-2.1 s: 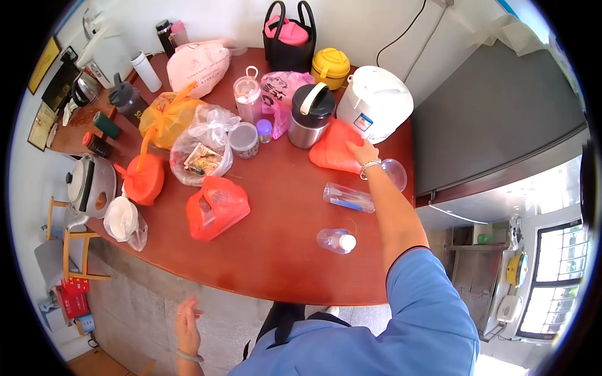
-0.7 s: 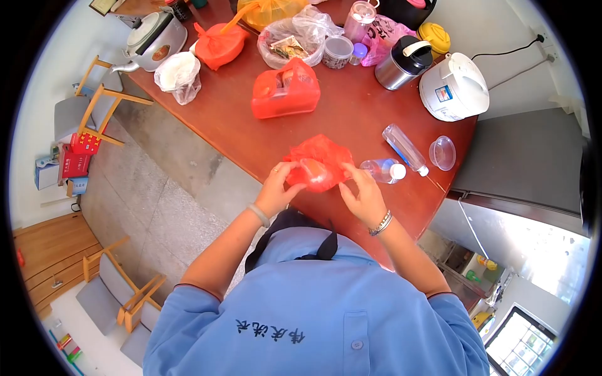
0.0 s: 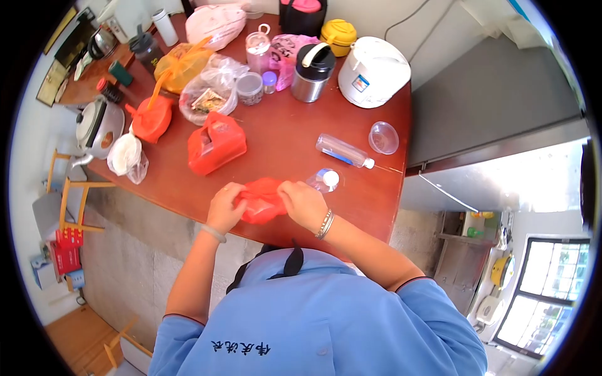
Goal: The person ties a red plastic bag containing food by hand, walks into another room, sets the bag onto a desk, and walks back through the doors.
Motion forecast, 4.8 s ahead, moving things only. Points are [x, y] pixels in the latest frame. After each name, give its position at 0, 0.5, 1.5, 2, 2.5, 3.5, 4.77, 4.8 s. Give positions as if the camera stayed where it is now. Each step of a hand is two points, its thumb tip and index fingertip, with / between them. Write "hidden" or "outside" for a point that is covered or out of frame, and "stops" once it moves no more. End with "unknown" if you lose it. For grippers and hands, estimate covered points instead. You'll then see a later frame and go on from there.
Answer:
red plastic bag with food: [262, 200] [269, 206] [270, 199] [268, 202] [276, 202] [265, 214] [276, 213] [276, 214]
left hand: [243, 202]/[244, 190] [234, 199]/[238, 192] [253, 222]/[258, 211] [258, 215]/[255, 211] [256, 213]/[252, 205] [227, 219]/[233, 212] [253, 244]/[253, 228] [254, 247]/[253, 230]
right hand: [283, 196]/[285, 193] [309, 225]/[302, 220] [276, 218]/[264, 211] [280, 212]/[282, 207] [299, 201]/[298, 196] [320, 242]/[319, 247] [325, 238]/[325, 240] [326, 239]/[325, 241]

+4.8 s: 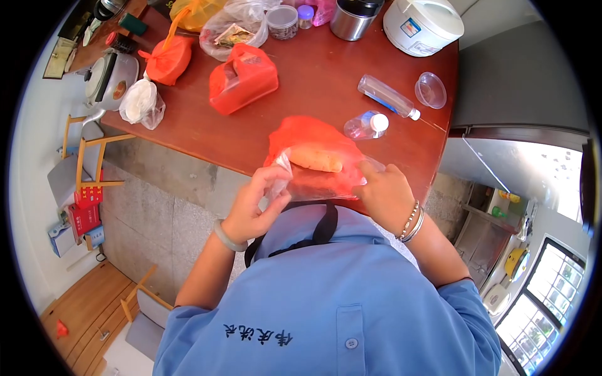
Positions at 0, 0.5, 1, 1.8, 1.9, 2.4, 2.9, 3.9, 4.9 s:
left hand: [285, 198]/[286, 178] [282, 195]/[282, 173] [286, 181]/[288, 162] [236, 162]/[242, 151] [243, 147]/[244, 137] [280, 157]/[280, 151] [273, 157]/[271, 152] [279, 148]/[282, 154] [279, 169]/[279, 149]
right hand: [369, 194]/[368, 196] [370, 193]/[369, 195] [369, 187]/[370, 190] [370, 184]/[371, 166] [390, 169]/[400, 144] [372, 195]/[379, 155] [373, 186]/[371, 175] [352, 179]/[348, 166] [312, 166]/[312, 155]

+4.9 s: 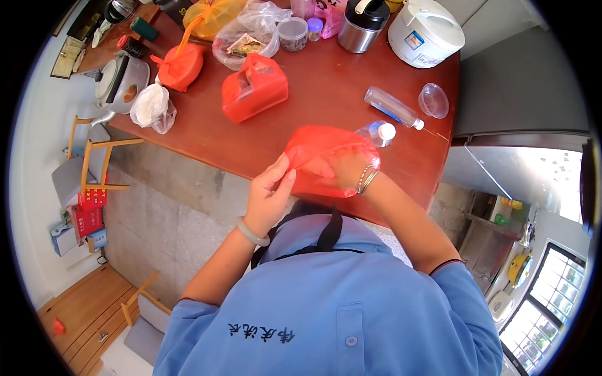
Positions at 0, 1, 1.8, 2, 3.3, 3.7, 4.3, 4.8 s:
red plastic bag with food: [325, 160] [335, 167] [326, 162] [322, 163] [296, 193] [289, 177] [320, 194] [328, 198]
left hand: [293, 173]/[293, 155] [309, 180]/[312, 155] [303, 173]/[304, 153] [304, 182]/[304, 165] [263, 207]/[251, 211] [293, 182]/[303, 198] [321, 197]/[315, 200] [333, 200]/[328, 197]
right hand: [323, 173]/[322, 162] [355, 150]/[353, 147] [320, 188]/[308, 172] [312, 176]/[309, 176] [364, 210]/[357, 204] [317, 217]/[316, 210] [337, 193]/[332, 167] [346, 198]/[342, 173]

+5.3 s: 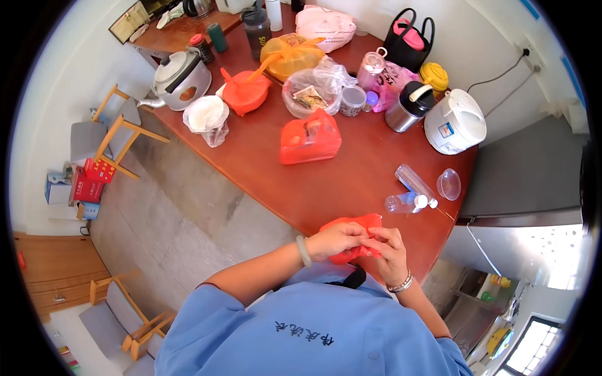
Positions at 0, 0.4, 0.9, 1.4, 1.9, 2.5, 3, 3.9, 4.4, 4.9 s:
red plastic bag with food: [352, 235] [358, 219] [355, 211] [367, 226] [364, 221] [363, 215] [362, 205] [361, 215] [366, 226] [379, 214]
left hand: [367, 242]/[370, 245] [324, 233]/[328, 229] [333, 218]/[341, 228] [359, 228]/[354, 227] [359, 228]/[355, 235] [358, 229]/[357, 225] [370, 216]/[370, 218] [388, 234]/[379, 230] [374, 201]/[372, 191] [369, 221]/[348, 192]
right hand: [368, 251]/[365, 239] [421, 209]/[413, 220] [384, 220]/[382, 221] [393, 212]/[385, 209] [368, 238]/[369, 234] [370, 230]/[373, 228] [375, 224]/[378, 222] [356, 227]/[354, 216] [379, 199]/[369, 196] [378, 214]/[371, 198]

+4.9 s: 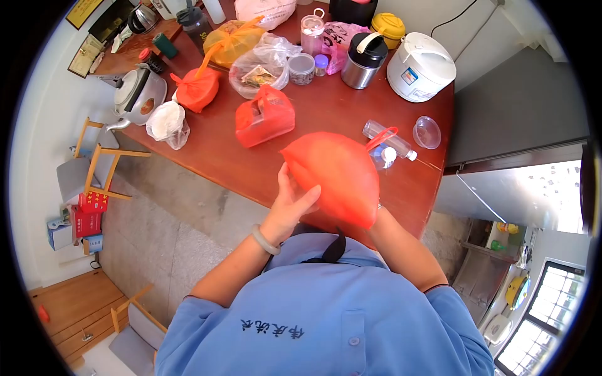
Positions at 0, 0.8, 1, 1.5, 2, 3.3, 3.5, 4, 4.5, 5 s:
red plastic bag with food: [334, 177] [317, 183] [313, 178] [314, 175] [318, 169] [329, 172] [323, 169] [299, 170] [289, 218] [259, 309]
left hand: [317, 186]/[296, 160] [293, 173]/[317, 162] [304, 175]/[305, 157] [302, 174]/[299, 156] [255, 154]/[296, 138] [299, 153]/[321, 140] [308, 150]/[324, 145] [283, 151]/[295, 139] [275, 208]/[277, 194] [222, 324]/[225, 289]
right hand: [332, 176]/[323, 162] [341, 165]/[337, 139] [324, 180]/[336, 145] [329, 181]/[334, 156] [332, 215]/[354, 146] [331, 176]/[340, 145] [330, 176]/[338, 148] [318, 207]/[333, 154] [302, 246]/[298, 210] [276, 313]/[263, 297]

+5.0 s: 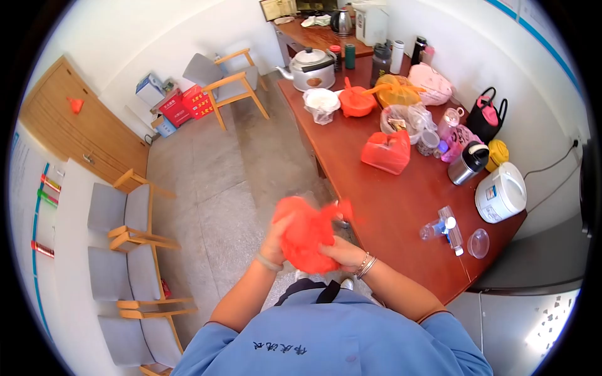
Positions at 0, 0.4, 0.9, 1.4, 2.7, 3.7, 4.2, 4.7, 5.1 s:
red plastic bag with food: [306, 234] [198, 216] [143, 200] [152, 151] [114, 126] [89, 149] [89, 152] [97, 163] [98, 154]
wooden door with metal handle: [83, 124] [83, 124] [83, 124] [83, 124] [83, 124] [83, 138] [76, 135] [91, 112] [97, 108]
left hand: [282, 209]/[299, 200] [181, 204]/[193, 196] [130, 207]/[146, 190] [145, 154]/[146, 153] [113, 129]/[118, 130] [85, 154]/[88, 152] [91, 150]/[91, 150] [93, 168]/[95, 165] [95, 156]/[97, 153]
right hand: [314, 246]/[307, 237] [206, 233]/[210, 208] [146, 209]/[145, 184] [153, 145]/[154, 143] [113, 121]/[113, 120] [89, 154]/[88, 154] [92, 159]/[93, 158] [108, 132]/[104, 131] [132, 127]/[136, 125]

